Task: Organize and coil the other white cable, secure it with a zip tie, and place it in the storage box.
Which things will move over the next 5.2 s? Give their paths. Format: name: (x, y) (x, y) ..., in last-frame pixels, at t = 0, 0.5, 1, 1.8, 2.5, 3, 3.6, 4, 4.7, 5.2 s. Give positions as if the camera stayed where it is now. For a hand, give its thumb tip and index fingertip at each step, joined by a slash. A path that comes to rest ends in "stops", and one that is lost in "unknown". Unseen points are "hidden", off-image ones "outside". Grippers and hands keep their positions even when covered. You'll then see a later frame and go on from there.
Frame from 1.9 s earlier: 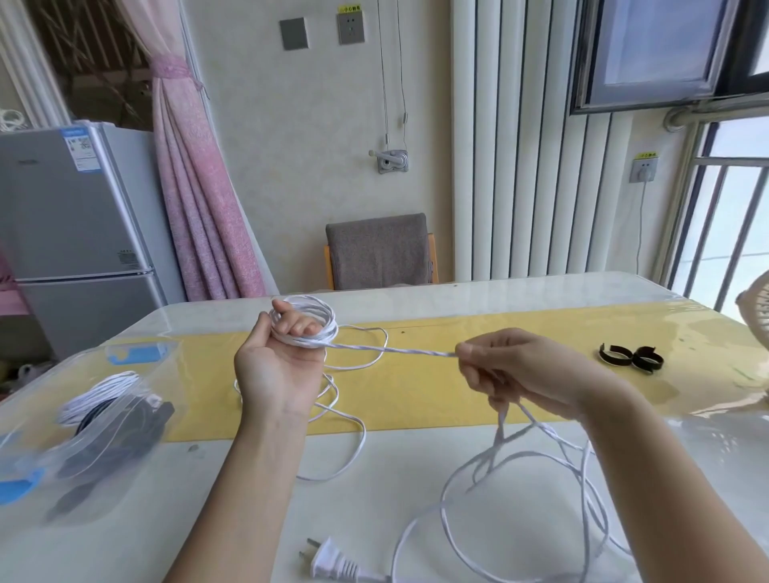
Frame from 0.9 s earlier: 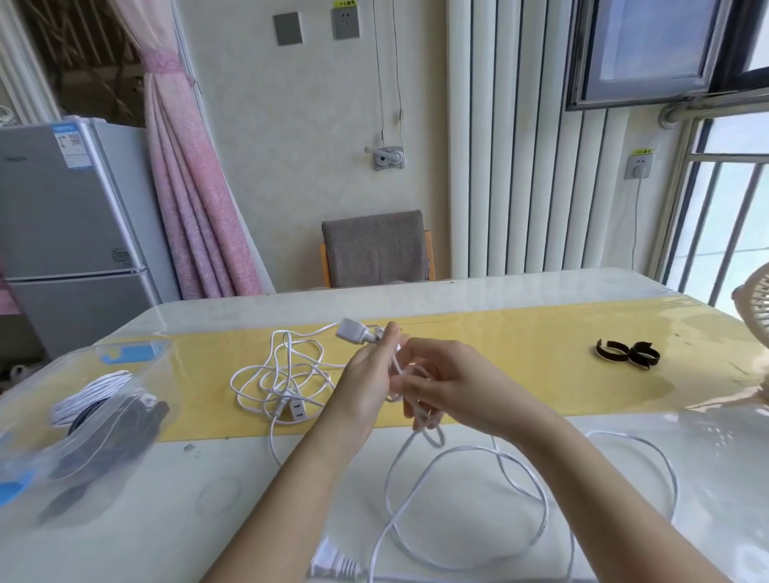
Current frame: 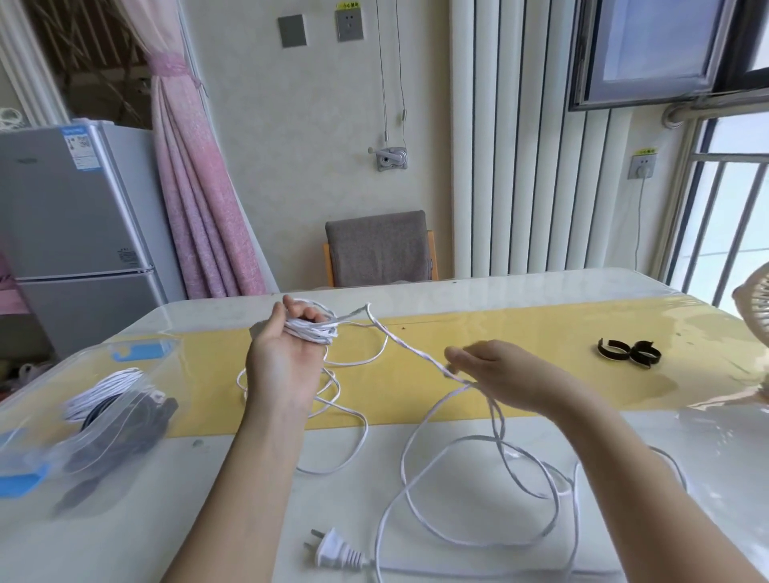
white extension cord: (312, 329) (347, 293) (303, 297) (348, 324) (407, 369) (357, 353) (374, 379) (392, 373) (323, 340) (308, 352)
left hand: (285, 303)/(295, 300) (370, 304)/(382, 307) (324, 298)/(331, 302) (316, 283)/(334, 289) (407, 325)/(427, 374) (325, 302)/(342, 315) (387, 322)/(357, 370) (403, 338)/(402, 390) (294, 305)/(309, 304) (290, 310)/(313, 323)
right hand: (446, 349)/(448, 383) (369, 391)/(372, 395) (406, 344)/(409, 319) (411, 352)/(457, 377) (438, 308)/(424, 337) (408, 423)/(401, 430) (487, 339)/(481, 355) (445, 331)/(426, 333) (419, 420)/(390, 414) (514, 338)/(497, 340)

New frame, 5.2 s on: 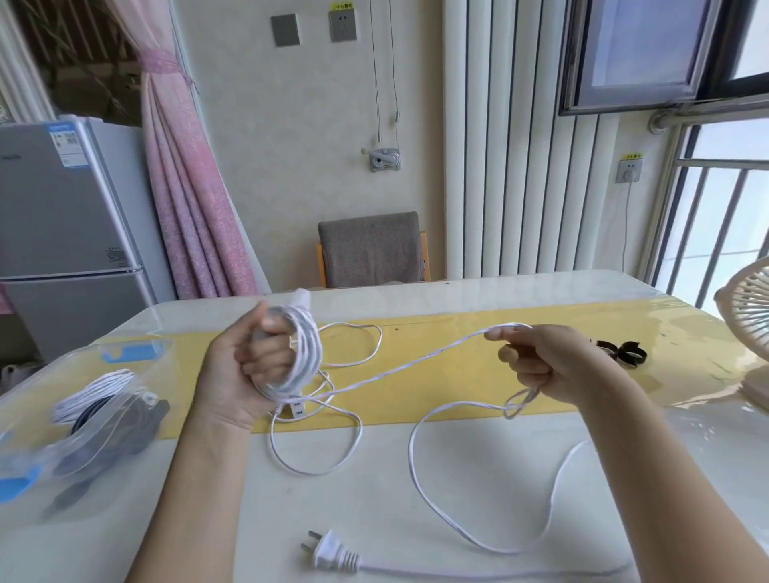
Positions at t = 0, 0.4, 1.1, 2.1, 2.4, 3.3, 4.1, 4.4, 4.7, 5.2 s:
white extension cord: (303, 353) (366, 380) (393, 395) (342, 358) (344, 346) (352, 343) (380, 340) (399, 385) (405, 378) (369, 362)
left hand: (285, 311)/(308, 324) (368, 337)/(366, 369) (398, 362)/(397, 394) (335, 314)/(337, 313) (326, 312)/(347, 307) (325, 313)/(357, 309) (339, 294)/(359, 319) (404, 328)/(397, 372) (411, 334)/(428, 394) (367, 334)/(383, 342)
right hand: (505, 339)/(489, 341) (500, 327)/(483, 316) (491, 306)/(474, 296) (426, 424)/(408, 418) (413, 370)/(394, 368) (408, 373)/(381, 386) (438, 385)/(459, 411) (454, 360)/(490, 377) (439, 335)/(437, 363) (384, 414)/(367, 433)

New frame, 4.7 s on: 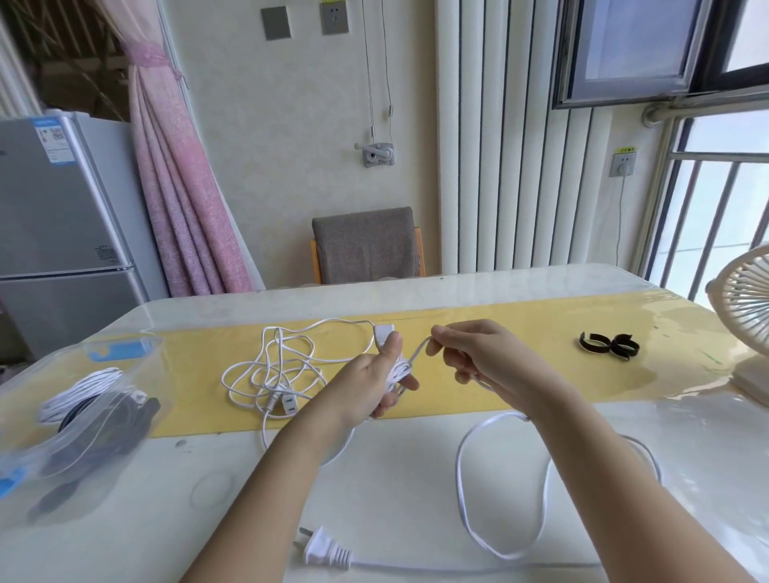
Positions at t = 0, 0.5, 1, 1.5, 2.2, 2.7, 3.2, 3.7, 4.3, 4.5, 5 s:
white extension cord: (396, 373) (360, 356) (364, 351) (378, 385) (361, 369) (353, 352) (359, 344) (381, 354) (389, 384) (370, 375) (359, 352)
left hand: (402, 327)/(420, 388) (358, 329)/(375, 337) (341, 302)/(379, 301) (393, 335)/(386, 381) (355, 323)/(380, 366) (339, 311)/(373, 324) (335, 306)/(369, 302) (355, 308)/(374, 332) (396, 339)/(412, 390) (370, 326)/(391, 368) (353, 306)/(368, 313)
right hand: (431, 328)/(429, 357) (376, 408)/(358, 428) (413, 392)/(402, 406) (474, 343)/(477, 350) (379, 389)/(360, 407) (383, 370)/(364, 389) (388, 386)/(375, 404) (410, 387)/(425, 408) (435, 323)/(426, 349) (396, 358)/(380, 370) (376, 407)/(356, 413)

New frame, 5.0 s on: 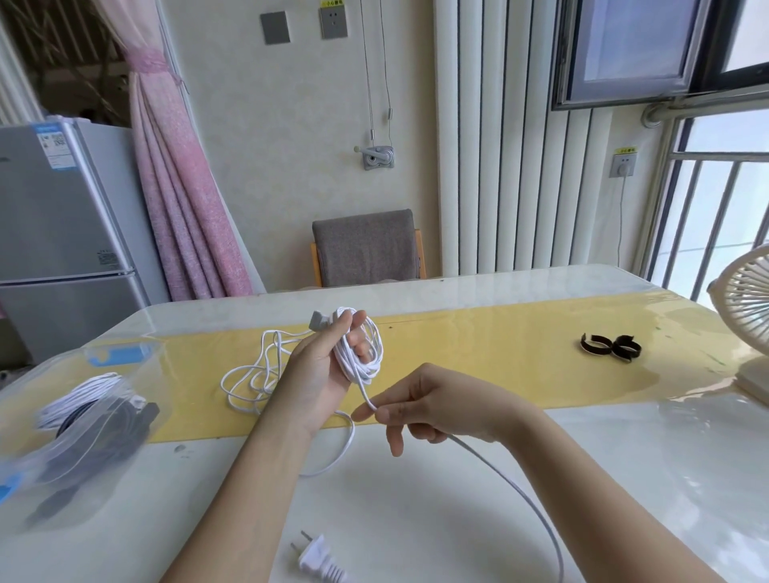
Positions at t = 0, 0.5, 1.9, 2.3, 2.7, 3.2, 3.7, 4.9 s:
white extension cord: (358, 356) (377, 356) (363, 342) (356, 336) (406, 377) (389, 377) (395, 376) (397, 372)
left hand: (352, 310)/(367, 317) (352, 310)/(367, 332) (332, 299)/(365, 299) (326, 315)/(335, 312) (413, 372)/(418, 388) (385, 322)/(419, 375) (408, 353)/(408, 371) (412, 343)/(387, 386)
right hand: (375, 412)/(355, 418) (423, 396)/(423, 411) (364, 394)/(346, 413) (430, 363)/(450, 387) (450, 350)/(481, 373) (416, 349)/(416, 370) (404, 335)/(393, 337) (436, 317)/(429, 313)

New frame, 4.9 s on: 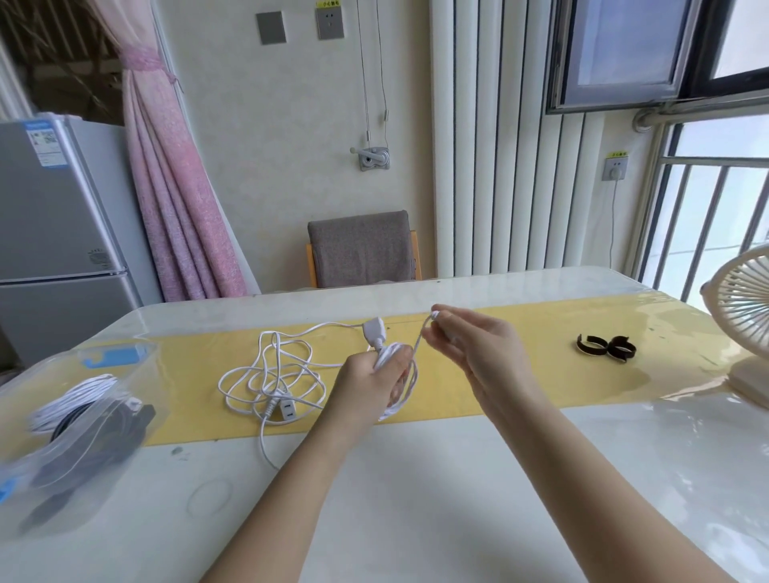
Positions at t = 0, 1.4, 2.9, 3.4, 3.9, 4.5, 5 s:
white extension cord: (399, 373) (399, 371) (413, 386) (379, 342) (395, 342) (384, 346) (398, 371)
black velcro cable tie: (592, 345) (598, 343) (407, 354) (424, 353) (427, 341) (420, 337) (430, 374)
left hand: (413, 344)/(389, 387) (390, 348)/(400, 358) (407, 351)/(419, 367) (397, 338)/(384, 367) (406, 343)/(402, 368) (396, 340)/(405, 351) (389, 353)/(398, 378)
right hand: (438, 318)/(430, 314) (561, 357)/(575, 338) (414, 351)/(420, 309) (419, 348)/(424, 345) (403, 359)/(402, 350) (392, 354)/(385, 349) (394, 352)/(391, 363)

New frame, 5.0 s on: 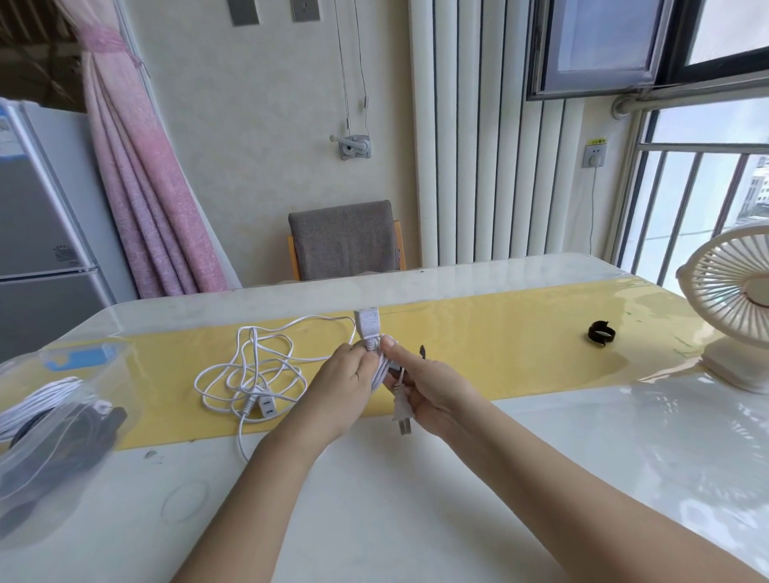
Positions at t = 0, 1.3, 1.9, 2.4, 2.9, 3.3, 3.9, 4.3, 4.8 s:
white extension cord: (380, 363) (378, 367) (385, 375) (397, 382) (404, 380) (406, 380) (412, 375) (415, 380) (423, 383)
black velcro cable tie: (408, 365) (391, 356) (395, 366) (409, 372) (390, 346) (399, 344) (410, 338) (415, 345) (425, 347)
left hand: (370, 345)/(379, 370) (358, 336)/(353, 343) (357, 346)/(357, 363) (374, 344)/(377, 357) (381, 346)/(383, 350) (388, 349)/(386, 349) (422, 363)/(407, 340) (415, 367)/(415, 340) (423, 374)/(425, 353)
right hand: (375, 344)/(372, 356) (382, 343)/(373, 349) (394, 355)/(391, 370) (409, 369)/(408, 363) (395, 365)/(391, 353) (400, 345)/(400, 344) (408, 334)/(410, 337) (413, 334)/(415, 337) (420, 335)/(421, 337)

